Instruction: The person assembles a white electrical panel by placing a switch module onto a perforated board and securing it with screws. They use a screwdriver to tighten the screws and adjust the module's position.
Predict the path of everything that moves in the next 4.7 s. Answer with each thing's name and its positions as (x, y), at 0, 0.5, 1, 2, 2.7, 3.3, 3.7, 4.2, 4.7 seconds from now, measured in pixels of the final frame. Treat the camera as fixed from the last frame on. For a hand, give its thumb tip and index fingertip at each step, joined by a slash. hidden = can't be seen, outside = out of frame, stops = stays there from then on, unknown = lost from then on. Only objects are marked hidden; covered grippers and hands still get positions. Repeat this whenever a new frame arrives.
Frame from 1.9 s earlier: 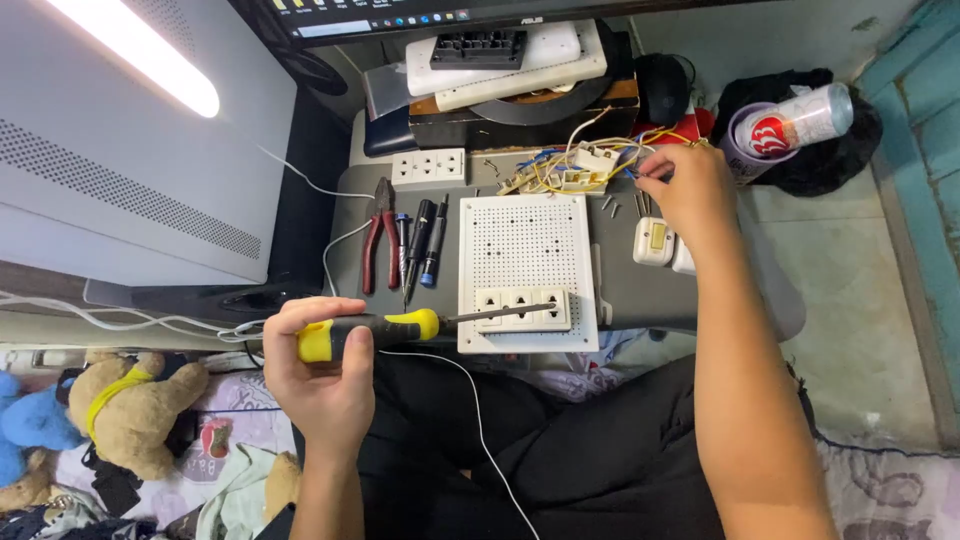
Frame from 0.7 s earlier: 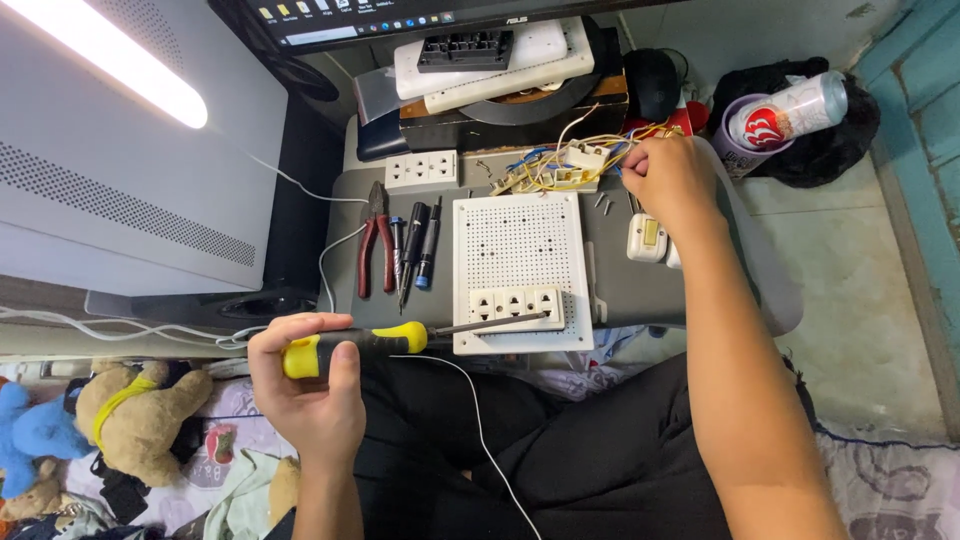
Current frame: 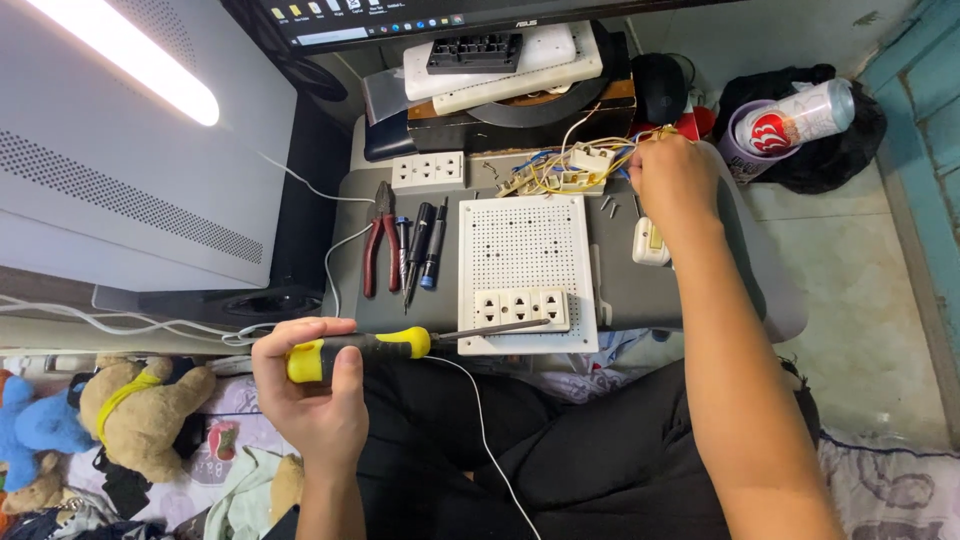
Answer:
yellow and black screwdriver: (384, 347) (380, 351) (372, 351) (359, 346) (359, 336) (497, 262) (530, 264) (532, 217) hidden
small metal screw: hidden hidden (656, 165) (554, 289) (544, 294) hidden hidden hidden hidden
left hand: (348, 342)/(320, 332) (342, 349)/(313, 338) (333, 350)/(302, 340) (310, 343)/(266, 339) (323, 325)/(280, 321) (520, 237)/(520, 214) (543, 259)/(577, 225) (598, 258)/(558, 241) (565, 272)/(584, 264)
right hand: (634, 166)/(638, 169) (644, 175)/(641, 183) (663, 167)/(661, 163) (557, 292)/(550, 285) (544, 302)/(539, 291) (535, 312)/(544, 306) (542, 309)/(594, 304) (538, 340)/(564, 290) (537, 334)/(564, 291)

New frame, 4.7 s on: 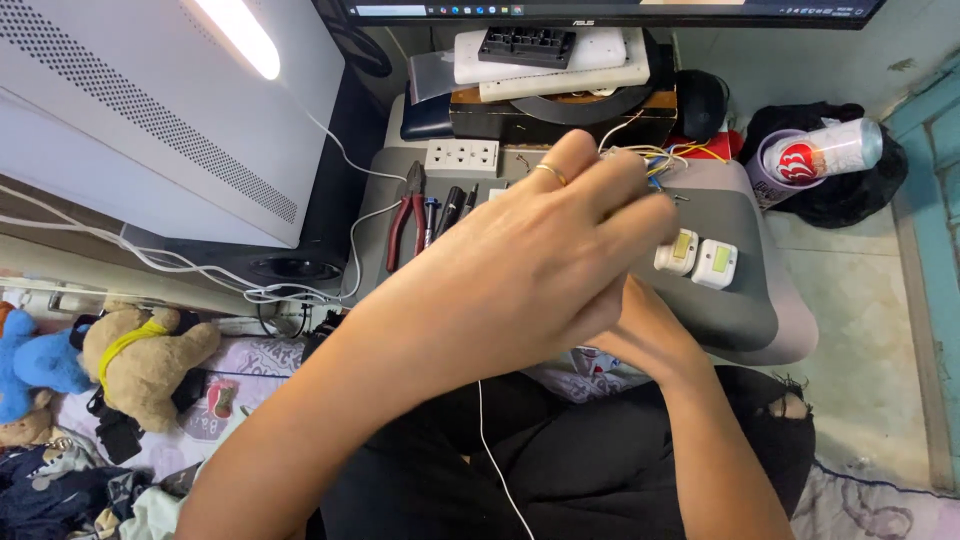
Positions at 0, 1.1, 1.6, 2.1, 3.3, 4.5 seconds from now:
yellow and black screwdriver: hidden hidden (588, 271) (575, 253) (586, 256) (407, 154)
left hand: (606, 254)/(627, 247) (680, 280)/(615, 232) (567, 231)/(626, 231) (558, 234)/(658, 208) (560, 245)/(680, 219) (416, 170)/(402, 115)
right hand: (547, 325)/(578, 286) (552, 326)/(581, 303) (555, 331)/(580, 302) (553, 332)/(569, 290) (554, 334)/(551, 279) (543, 335)/(546, 284)

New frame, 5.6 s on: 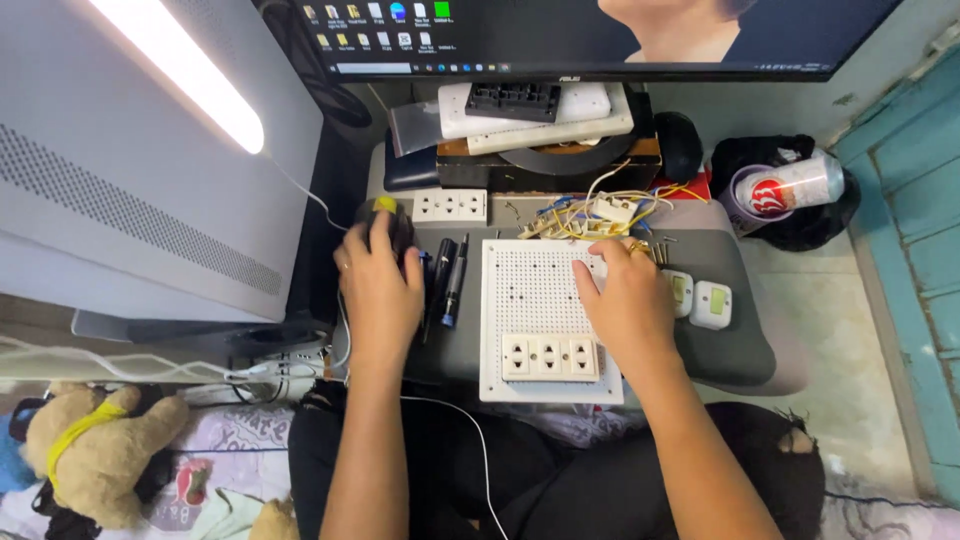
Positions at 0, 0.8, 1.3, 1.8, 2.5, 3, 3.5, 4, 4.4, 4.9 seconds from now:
yellow and black screwdriver: (381, 228) (369, 263) stops
white perforated board with socket strip: (550, 318) (545, 309) (551, 306) (570, 303) (550, 345) (545, 305) stops
white switch module with yellowish rocker: (678, 293) (678, 293) (678, 293) (678, 293) (678, 293) (678, 293) (670, 295) (608, 287) (525, 266) (518, 281)
left hand: (412, 258)/(381, 215) (485, 290)/(469, 252) (488, 281)/(476, 249) (487, 284)/(484, 248) (497, 325)/(510, 295) (536, 412)/(544, 363) (540, 369)/(547, 315) (476, 292)/(483, 275) (479, 287)/(485, 263) (512, 304)/(514, 252)
right hand: (577, 268)/(595, 255) (604, 295)/(621, 245) (609, 284)/(635, 231) (628, 271)/(627, 240) (582, 301)/(620, 264) (619, 293)/(616, 278) (660, 323)/(657, 265) (593, 314)/(602, 254) (512, 297)/(512, 241) (533, 324)/(521, 253)

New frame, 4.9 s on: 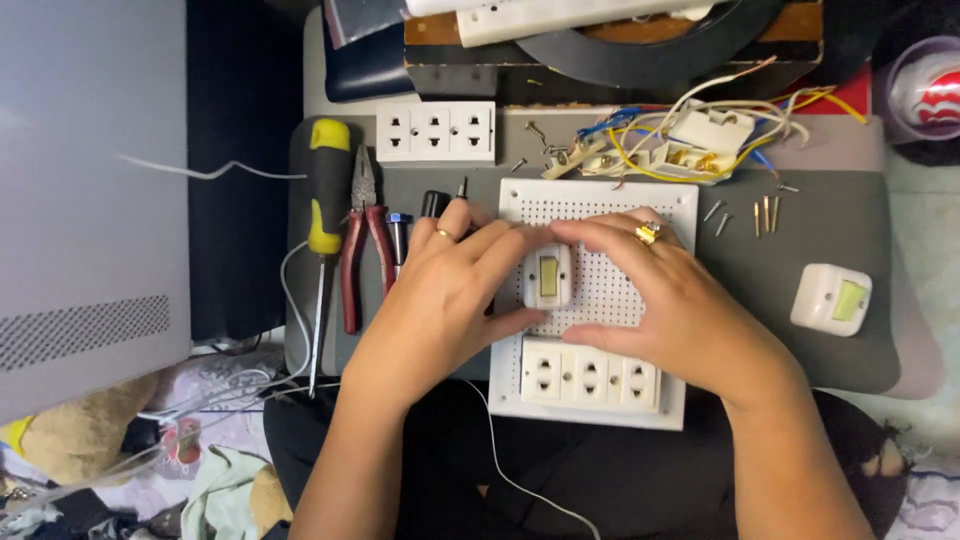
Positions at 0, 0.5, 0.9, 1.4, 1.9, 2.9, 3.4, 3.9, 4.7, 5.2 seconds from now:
white switch module with yellowish rocker: (547, 278) (547, 316) (547, 323) (546, 331) (546, 335) (544, 336) (544, 335) (545, 338) (550, 343) (551, 344)
left hand: (537, 313)/(544, 240) (537, 359)/(540, 280) (532, 355)/(539, 284) (525, 361)/(536, 287) (535, 361)/(529, 292) (530, 361)/(526, 284) (533, 362)/(505, 300) (532, 361)/(499, 305) (535, 371)/(503, 304) (533, 374)/(502, 308)
right hand: (566, 340)/(554, 232) (578, 368)/(548, 276) (568, 379)/(566, 297) (569, 379)/(563, 306) (567, 378)/(560, 309) (567, 377)/(559, 303) (563, 383)/(559, 297) (563, 375)/(561, 307) stops

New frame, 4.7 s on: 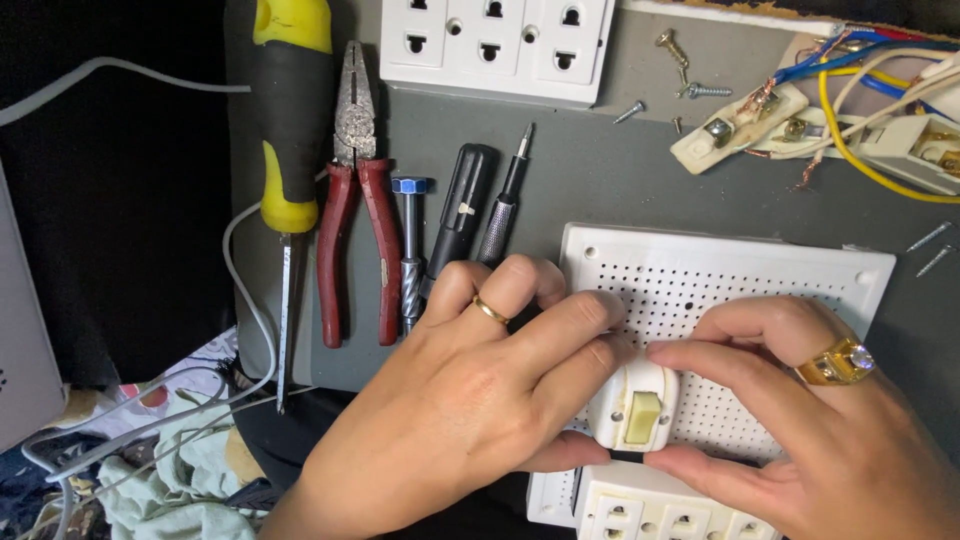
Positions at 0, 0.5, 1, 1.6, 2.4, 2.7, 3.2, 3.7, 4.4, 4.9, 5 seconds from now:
white perforated board with socket strip: (696, 390) (696, 390) (696, 390) (696, 390) outside (689, 390) (694, 342) stops
white switch module with yellowish rocker: (638, 408) (638, 409) (668, 507) hidden hidden outside outside (677, 410) (667, 341) (669, 347) (663, 348)
left hand: (611, 449)/(583, 356) (607, 450)/(580, 362) (544, 329)/(538, 312) (611, 528)/(640, 459) outside (584, 459)/(510, 521) outside (685, 424)/(707, 334) (645, 345)/(685, 281) (649, 381)/(652, 269) (642, 382)/(647, 278)
right hand: (651, 446)/(660, 350) (649, 447)/(662, 351) outside (787, 519)/(774, 527) outside (632, 493)/(657, 376) (624, 489)/(624, 400) (675, 468)/(691, 441) (648, 392)/(684, 313) (647, 389)/(669, 292) (646, 408)/(667, 293)

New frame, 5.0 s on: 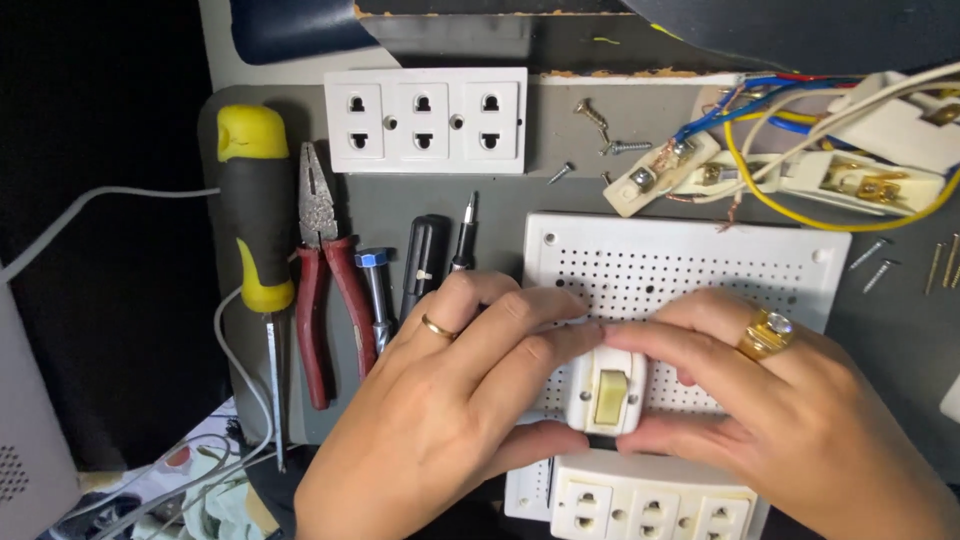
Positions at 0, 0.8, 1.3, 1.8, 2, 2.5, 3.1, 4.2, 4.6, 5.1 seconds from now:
long brass screw: hidden hidden hidden hidden hidden hidden hidden hidden outside (839, 336)
left hand: (593, 426)/(585, 326) (570, 428)/(574, 320) (571, 426)/(572, 319) (569, 424)/(573, 318) (569, 426)/(573, 319) (574, 422)/(582, 321) (575, 435)/(571, 306) outside/(474, 539) (235, 411)/(255, 395) (396, 321)/(371, 303)
right hand: (616, 442)/(620, 331) (613, 444)/(612, 332) (611, 442)/(609, 335) (611, 441)/(613, 332) (616, 444)/(611, 335) (610, 437)/(609, 333) (641, 452)/(641, 337) (948, 224)/(924, 227) outside (859, 325)/(855, 335)

